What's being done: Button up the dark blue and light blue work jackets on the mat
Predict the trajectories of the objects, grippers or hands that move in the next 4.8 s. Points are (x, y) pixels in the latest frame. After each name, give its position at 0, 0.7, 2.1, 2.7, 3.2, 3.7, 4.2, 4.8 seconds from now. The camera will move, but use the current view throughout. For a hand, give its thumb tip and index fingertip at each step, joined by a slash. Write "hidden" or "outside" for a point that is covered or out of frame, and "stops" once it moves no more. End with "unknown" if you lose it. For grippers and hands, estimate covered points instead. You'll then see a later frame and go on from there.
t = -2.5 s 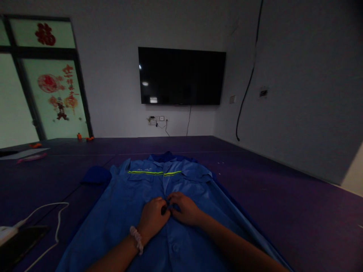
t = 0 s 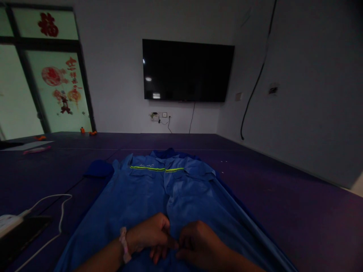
left hand: (182, 253)/(169, 250) (179, 262)/(168, 257) (173, 256)/(165, 254) (170, 254)/(169, 251) (169, 253)/(167, 254) (170, 253)/(162, 258) (166, 248)/(169, 255) (169, 254)/(169, 253)
right hand: (178, 262)/(180, 255) (178, 262)/(181, 256) (188, 251)/(186, 256) (179, 259)/(179, 252) (179, 258)/(180, 254) (179, 255)/(180, 254) (185, 256)/(181, 255) (185, 255)/(181, 256)

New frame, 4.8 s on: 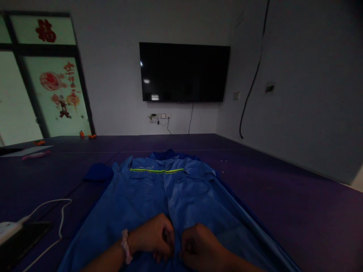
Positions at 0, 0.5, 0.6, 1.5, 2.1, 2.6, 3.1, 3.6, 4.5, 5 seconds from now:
left hand: (170, 256)/(171, 255) (173, 256)/(172, 254) (173, 257)/(172, 254) (172, 267)/(174, 258) (177, 270)/(177, 260) (176, 270)/(175, 259) (178, 270)/(175, 260) (178, 268)/(176, 259) (179, 267)/(179, 252) (179, 269)/(178, 255)
right hand: (186, 257)/(183, 259) (186, 257)/(183, 259) (186, 256)/(183, 259) (186, 259)/(186, 259) (184, 258)/(183, 258) (185, 254)/(183, 255) (187, 253)/(183, 254) (182, 255)/(183, 256) (187, 250)/(182, 261) (184, 249)/(187, 259)

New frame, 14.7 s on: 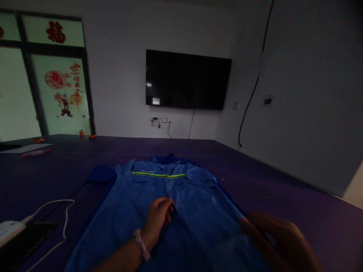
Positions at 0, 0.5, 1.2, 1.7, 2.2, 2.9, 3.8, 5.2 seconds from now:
left hand: (172, 198)/(173, 204) (165, 177)/(167, 178) (166, 176)/(168, 174) (165, 175)/(167, 175) stops
right hand: (222, 213)/(235, 228) (167, 173)/(171, 179) (171, 173)/(170, 177) (169, 174)/(171, 179) (170, 171)/(168, 174) (167, 174)/(168, 176) (168, 174)/(170, 177) (170, 175)/(167, 175)

